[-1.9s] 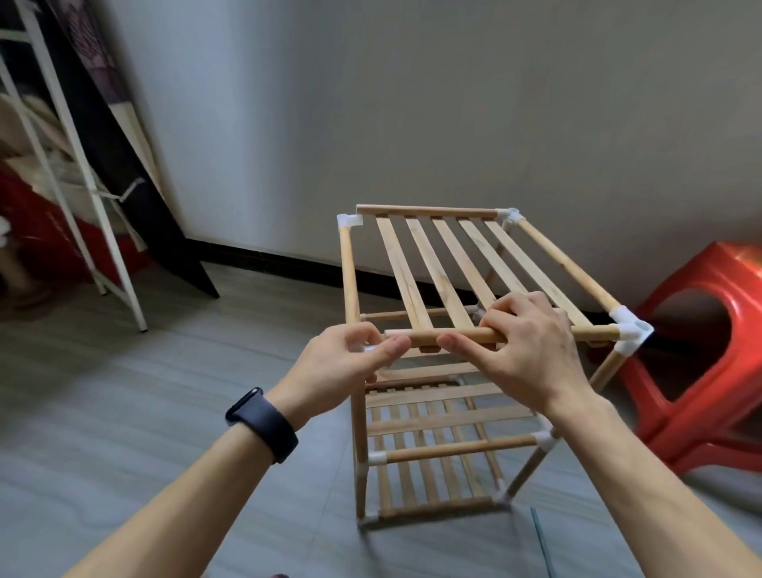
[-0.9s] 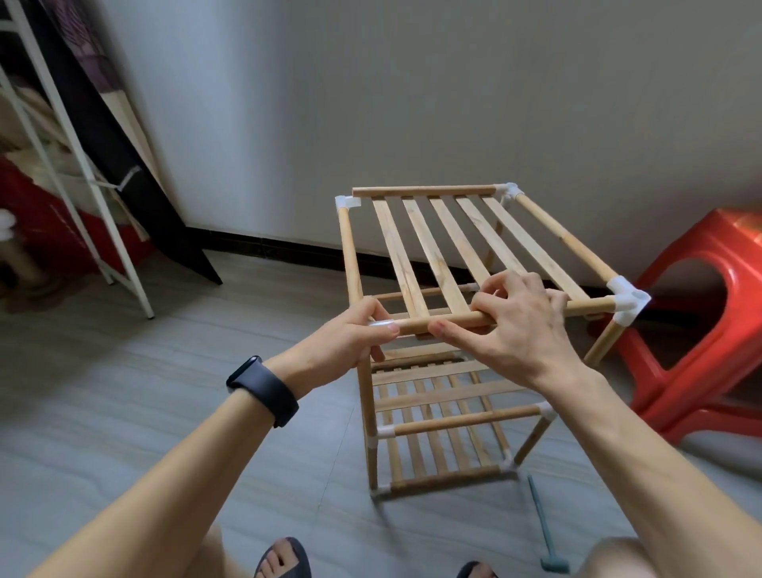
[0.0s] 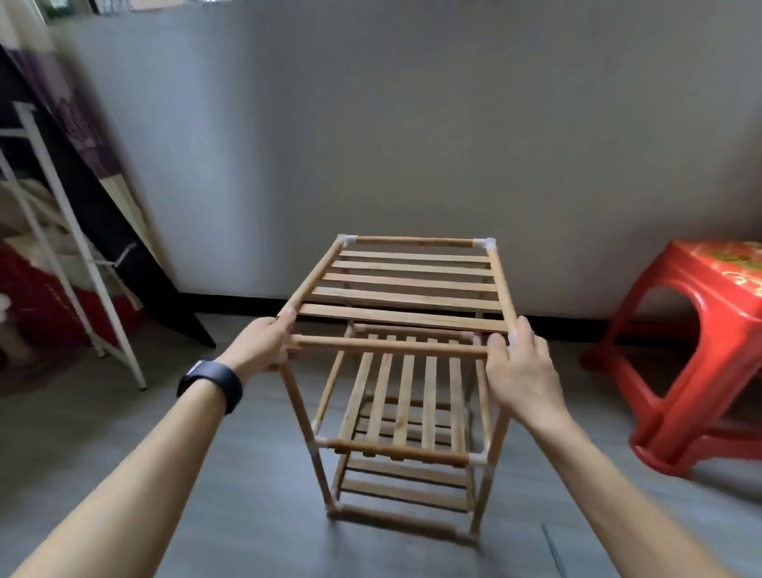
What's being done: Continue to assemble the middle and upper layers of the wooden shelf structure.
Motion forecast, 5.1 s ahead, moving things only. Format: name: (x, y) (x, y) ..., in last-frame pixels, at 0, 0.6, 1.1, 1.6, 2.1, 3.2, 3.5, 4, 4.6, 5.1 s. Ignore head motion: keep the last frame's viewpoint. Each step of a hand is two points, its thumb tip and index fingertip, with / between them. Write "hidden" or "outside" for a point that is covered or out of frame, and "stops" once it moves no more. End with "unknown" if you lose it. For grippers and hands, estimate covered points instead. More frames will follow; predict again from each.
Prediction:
wooden slatted shelf: (402, 375) (404, 364) (406, 368) (404, 370) (411, 362) (412, 354) (412, 351) (414, 350) (411, 338) (388, 351)
left hand: (292, 304)/(298, 334) (302, 309)/(317, 338) (298, 323)/(313, 330) (366, 358)/(342, 304) (334, 333)/(355, 300) (350, 334)/(352, 312) (350, 327)/(352, 309) (343, 319)/(353, 301) (330, 293)/(329, 263) (401, 344)/(396, 349)
right hand: (496, 330)/(505, 317) (521, 303)/(504, 331) (524, 308)/(509, 333) (463, 329)/(495, 301) (487, 323)/(475, 297) (487, 328)/(484, 317) (478, 330)/(475, 308) (474, 315)/(475, 306) (504, 326)/(491, 306) (509, 404)/(507, 386)

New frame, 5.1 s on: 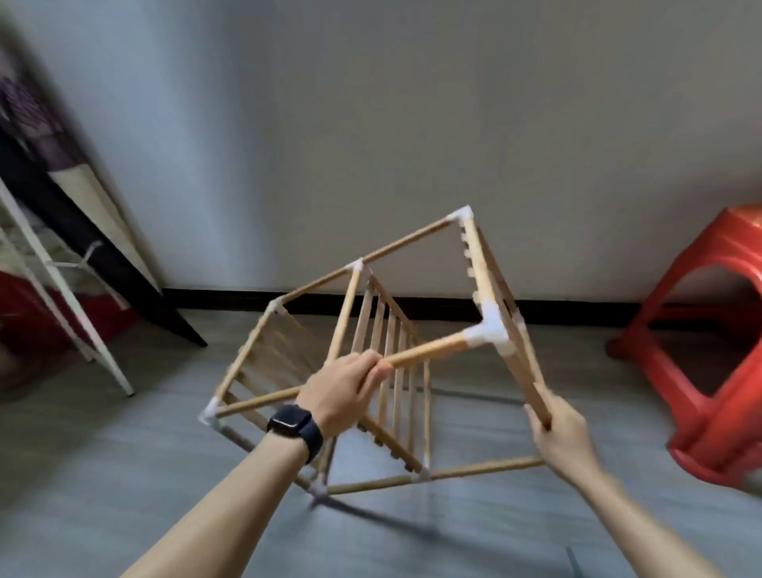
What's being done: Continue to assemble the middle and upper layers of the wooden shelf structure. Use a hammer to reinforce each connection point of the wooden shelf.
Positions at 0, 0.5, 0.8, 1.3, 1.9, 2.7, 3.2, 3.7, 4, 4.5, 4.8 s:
wooden slatted shelf: (381, 364) (379, 401) (387, 403) (377, 417) (363, 417) stops
small teal hammer: (574, 563) (562, 576) outside (610, 553) (591, 475) (601, 437) (557, 480) (589, 486) (558, 473) (565, 458) (618, 425)
left hand: (391, 363)/(388, 365) (439, 440)/(414, 449) (437, 445)/(416, 451) (451, 454)/(431, 442) (482, 458)/(475, 417) (485, 461)/(475, 416) (488, 468)/(476, 417) (490, 473)/(475, 417) (492, 478)/(474, 417) stops
right hand: (530, 422)/(527, 398) (503, 529)/(514, 507) outside (636, 540)/(601, 533) (605, 509)/(600, 539) (613, 498)/(616, 515) (589, 519)/(602, 548) (616, 487)/(605, 528) (606, 483)/(608, 530) (598, 477)/(593, 506) (621, 473)/(618, 504)

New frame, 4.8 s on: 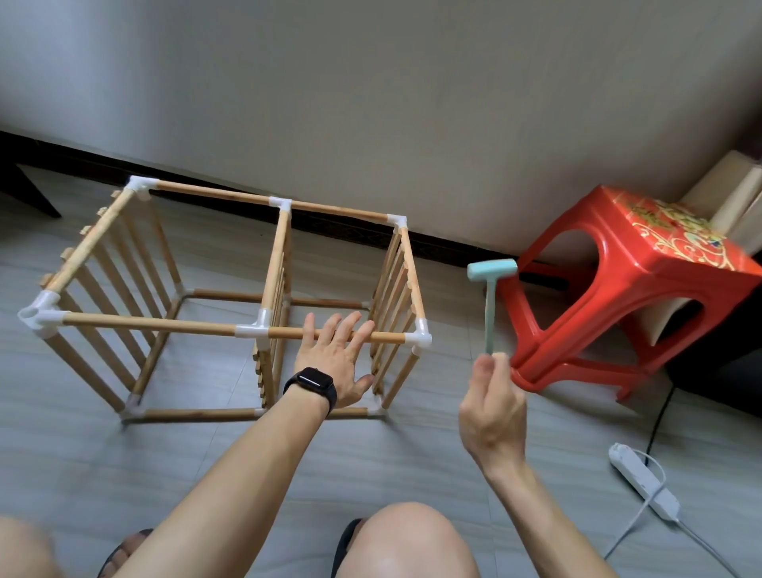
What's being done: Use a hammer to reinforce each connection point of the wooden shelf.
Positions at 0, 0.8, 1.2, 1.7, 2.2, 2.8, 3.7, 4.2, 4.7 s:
wooden slatted shelf: (264, 306) (265, 306) (263, 306) (263, 305) (263, 304) (264, 306) (271, 299) (261, 310) (266, 322)
small teal hammer: (491, 310) (441, 343) (443, 343) (491, 316) (540, 357) (442, 417) (375, 413) (348, 344) (303, 361)
left hand: (374, 369)/(370, 314) (371, 371)/(368, 314) (371, 372)/(368, 314) (369, 372)/(367, 315) (370, 371)/(368, 315) (367, 361)/(371, 312) (341, 379)/(366, 320) (238, 326)/(244, 316) (262, 364)/(256, 308)
right hand: (480, 353)/(472, 376) (451, 384)/(453, 397) (452, 382)/(451, 401) (469, 355)/(459, 370) (515, 378)/(501, 390) (443, 441)/(425, 462) (387, 434)/(381, 456) (367, 367)/(370, 391) (332, 380)/(344, 400)

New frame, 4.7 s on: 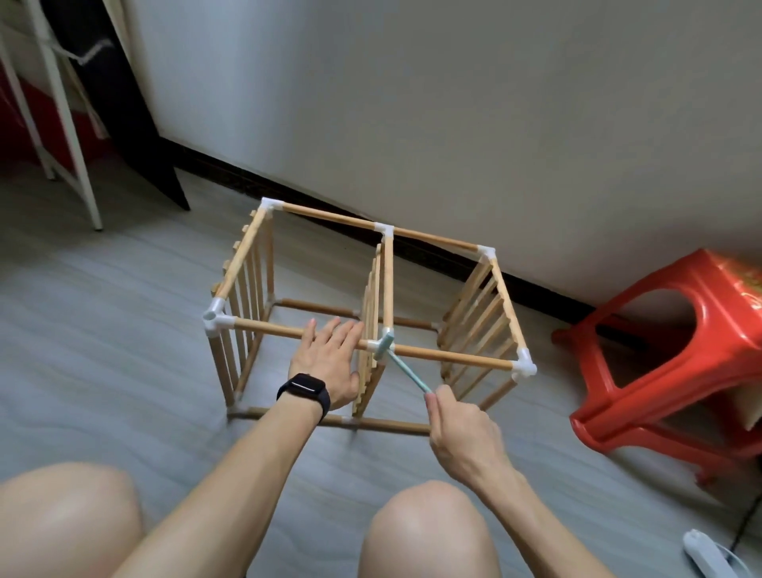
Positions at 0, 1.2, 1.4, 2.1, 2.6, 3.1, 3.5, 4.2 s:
wooden slatted shelf: (369, 328) (379, 311) (380, 311) (377, 319) (345, 368) (342, 358) (342, 355) (338, 351)
small teal hammer: (406, 368) (421, 355) (431, 344) (455, 305) (412, 338) (391, 252) (423, 237) (440, 255)
left hand: (360, 364)/(362, 314) (365, 338)/(409, 297) (366, 338)/(408, 296) (363, 352)/(406, 304) (371, 304)/(340, 240) (368, 298)/(344, 253) stops
right hand: (431, 390)/(437, 411) (434, 383)/(440, 396) (440, 380)/(444, 395) (464, 337)/(458, 357) (425, 362)/(422, 389) (407, 270)/(408, 289) (411, 269)/(409, 282) (446, 280)/(439, 296)

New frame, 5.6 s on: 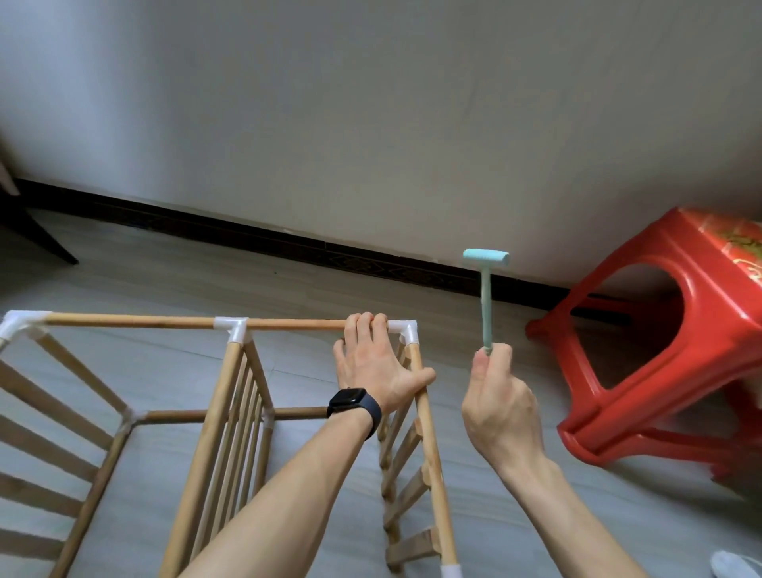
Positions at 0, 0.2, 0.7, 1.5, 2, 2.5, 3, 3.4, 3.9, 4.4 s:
wooden slatted shelf: (232, 447) (233, 450) (218, 467) (245, 477) (386, 408) (395, 403) (397, 404) (398, 405) (398, 409) (401, 399)
small teal hammer: (486, 301) (483, 303) (469, 355) (203, 418) (327, 393) (332, 504) (319, 526) (318, 512) (314, 431) (343, 394)
left hand: (427, 370)/(381, 318) (428, 370)/(383, 319) (382, 361)/(362, 306) outside (264, 571)/(267, 425) (277, 547)/(265, 437) (278, 544)/(264, 437) (278, 542)/(264, 435) (274, 548)/(269, 434) (245, 342)/(207, 306)
right hand: (474, 353)/(473, 366) (476, 355)/(475, 367) (488, 391)/(485, 412) (239, 453)/(245, 444) (358, 428)/(357, 441) outside outside outside (345, 504)/(349, 532) (369, 434)/(374, 468)

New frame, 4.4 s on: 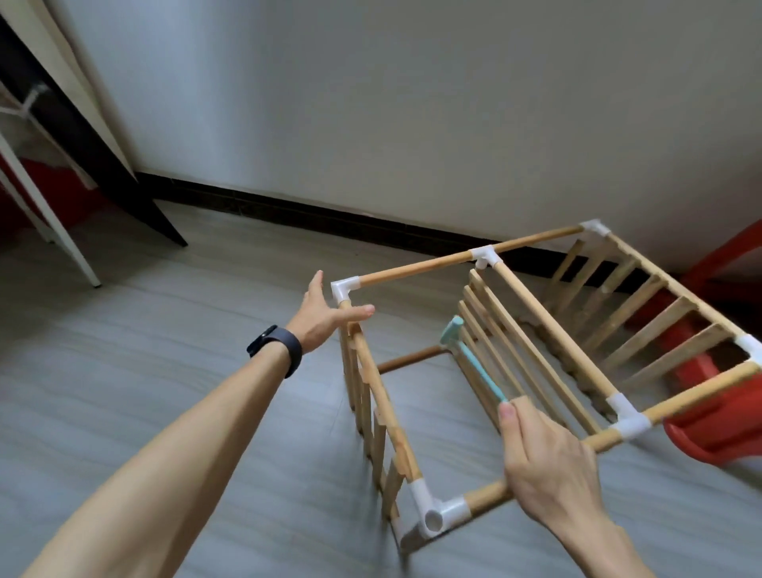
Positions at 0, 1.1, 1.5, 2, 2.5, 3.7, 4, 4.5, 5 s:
wooden slatted shelf: (524, 375) (519, 388) (513, 386) (505, 392) (510, 447) (489, 404) (480, 408) stops
small teal hammer: (477, 365) (377, 294) (433, 270) (561, 362) (550, 323) (513, 372) (612, 447) (710, 502) (600, 488)
left hand: (375, 313)/(329, 281) (368, 347)/(355, 343) (361, 337)/(356, 337) (441, 420)/(422, 389) (365, 448)/(347, 439) (448, 458)/(464, 440) (455, 461)/(523, 382) (496, 450)/(515, 401) (506, 454)/(512, 400)
right hand: (509, 404)/(514, 437) (396, 339)/(404, 359) (446, 322)/(445, 347) (595, 393)/(587, 428) (591, 357)/(576, 399) (535, 418)/(525, 448) (652, 522)/(642, 565) outside (639, 577)/outside

